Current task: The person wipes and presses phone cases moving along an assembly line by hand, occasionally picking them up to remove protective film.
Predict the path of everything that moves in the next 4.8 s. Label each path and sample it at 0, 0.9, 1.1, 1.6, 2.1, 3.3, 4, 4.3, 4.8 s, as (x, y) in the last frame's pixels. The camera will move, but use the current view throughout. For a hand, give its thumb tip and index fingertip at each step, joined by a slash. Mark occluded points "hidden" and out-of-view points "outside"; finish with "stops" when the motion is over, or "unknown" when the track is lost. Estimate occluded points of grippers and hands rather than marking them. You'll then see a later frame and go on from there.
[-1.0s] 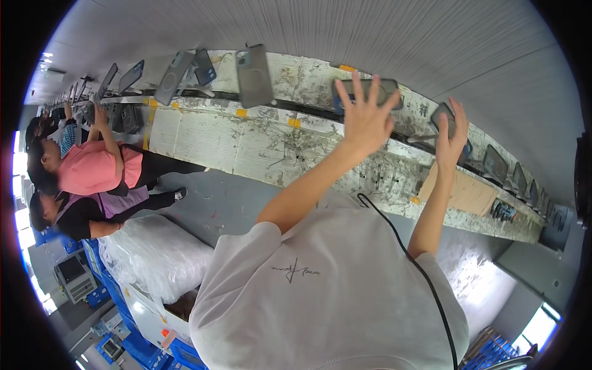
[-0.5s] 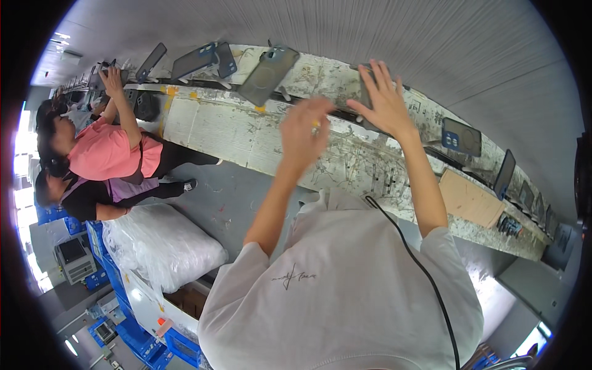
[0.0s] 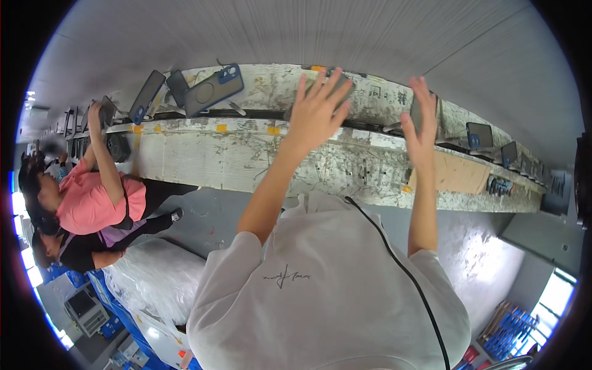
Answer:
gray translucent phone case: (326, 98) (188, 93) hidden hidden hidden hidden hidden hidden hidden
gray phone case with blue trim: (421, 115) (284, 91) (333, 92) (321, 95) (323, 91) hidden hidden hidden hidden
left hand: (347, 104)/(348, 84) (371, 175)/(384, 151) (318, 159)/(323, 145) (354, 117)/(350, 88) (278, 150)/(276, 139) (302, 176)/(307, 168) (328, 190)/(337, 182) (367, 81)/(373, 65) (433, 136)/(442, 124)
right hand: (399, 112)/(409, 82) (270, 102)/(276, 76) (320, 103)/(328, 77) (356, 115)/(355, 96) (302, 101)/(309, 88) (334, 99)/(358, 68) (392, 112)/(405, 87) (397, 149)/(397, 141) (446, 162)/(456, 144)

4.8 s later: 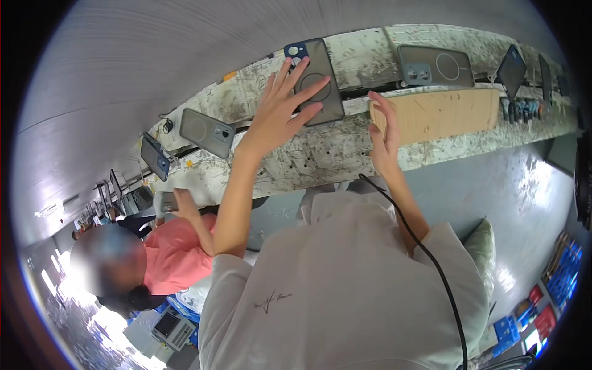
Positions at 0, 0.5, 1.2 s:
gray phone case with blue trim: (314, 81) (319, 91) (364, 68)
gray phone case with blue trim: (435, 67) (438, 62) (501, 66)
left hand: (319, 109)/(328, 83) (334, 68)/(328, 39) (378, 81)/(370, 52)
right hand: (372, 125)/(376, 94) (426, 84)/(419, 63) (460, 117)/(463, 67)

